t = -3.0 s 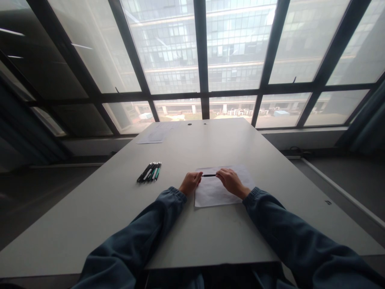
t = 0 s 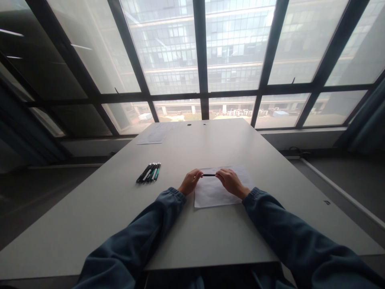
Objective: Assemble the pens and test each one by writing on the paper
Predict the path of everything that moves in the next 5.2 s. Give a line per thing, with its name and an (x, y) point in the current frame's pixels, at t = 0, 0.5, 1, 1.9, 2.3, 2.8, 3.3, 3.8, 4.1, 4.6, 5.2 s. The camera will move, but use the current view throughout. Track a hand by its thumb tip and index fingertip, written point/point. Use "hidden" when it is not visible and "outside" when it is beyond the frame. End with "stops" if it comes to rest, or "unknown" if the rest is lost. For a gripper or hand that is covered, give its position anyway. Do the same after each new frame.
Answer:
black pen: (211, 175) (212, 176) (212, 176) (211, 176) (211, 175) (216, 163) (251, 147) (256, 155) (254, 157) stops
left hand: (202, 172)/(204, 177) (204, 174)/(204, 181) (205, 175)/(204, 181) (205, 177)/(205, 178) (201, 172)/(201, 172) (201, 173)/(201, 169) (199, 171)/(201, 176) (200, 172)/(202, 178) (200, 172)/(201, 179) (198, 171)/(197, 181) (198, 171)/(201, 173)
right hand: (216, 175)/(216, 177) (216, 175)/(216, 178) (217, 177)/(217, 177) (216, 177)/(216, 178) (217, 178)/(214, 176) (222, 168)/(220, 167) (254, 153)/(255, 153) (256, 159)/(258, 160) (256, 160)/(258, 161) (255, 160)/(258, 161) (248, 155)/(248, 153)

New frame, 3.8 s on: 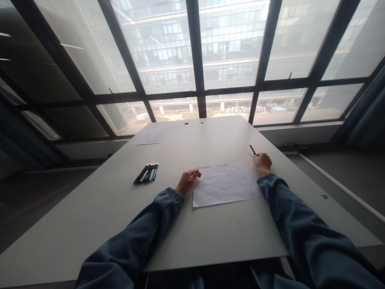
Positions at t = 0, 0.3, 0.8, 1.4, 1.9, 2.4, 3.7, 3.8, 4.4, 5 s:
left hand: (199, 170)/(201, 176) (199, 170)/(200, 177) (197, 170)/(196, 179) (197, 169)/(200, 171) (201, 174)/(203, 175) (200, 177)/(201, 178) (149, 171)/(147, 171) stops
right hand: (255, 155)/(256, 157) (254, 156)/(256, 158) (253, 157)/(256, 158) (246, 152)/(246, 150) (217, 172)/(214, 170) (212, 179)/(208, 177) (211, 180)/(207, 180) stops

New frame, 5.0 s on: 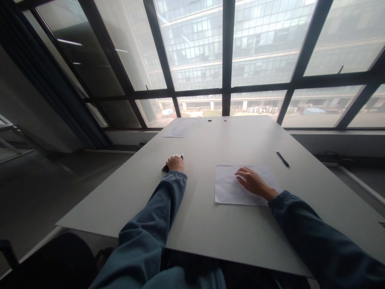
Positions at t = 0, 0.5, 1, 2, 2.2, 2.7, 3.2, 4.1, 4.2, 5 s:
clear pen with black grip: (180, 161) (193, 156) (225, 168) (240, 163) stops
left hand: (180, 158)/(178, 159) (194, 152)/(193, 148) (221, 163)/(216, 158) (228, 164)/(228, 163) stops
right hand: (238, 177)/(235, 177) (239, 177)/(235, 177) (239, 173)/(235, 173) (253, 164)/(253, 164) stops

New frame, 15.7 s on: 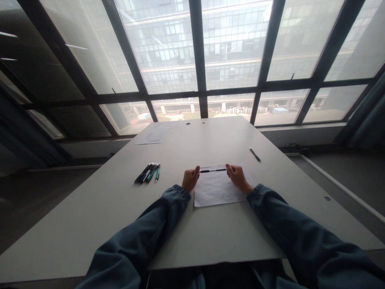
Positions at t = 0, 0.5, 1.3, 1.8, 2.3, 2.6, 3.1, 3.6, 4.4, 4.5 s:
left hand: (199, 166)/(197, 180) (199, 166)/(197, 180) (199, 166)/(197, 180) (199, 166)/(197, 180) (200, 166)/(198, 180) (200, 166)/(201, 175) (202, 167)/(202, 169) (202, 168)/(203, 166) (203, 168)/(203, 171) (203, 168)/(203, 172)
right hand: (226, 164)/(229, 176) (226, 164)/(230, 176) (227, 164)/(231, 176) (227, 164)/(231, 176) (227, 164)/(230, 175) (227, 164)/(228, 174) (226, 164)/(227, 171) (224, 166)/(223, 167) stops

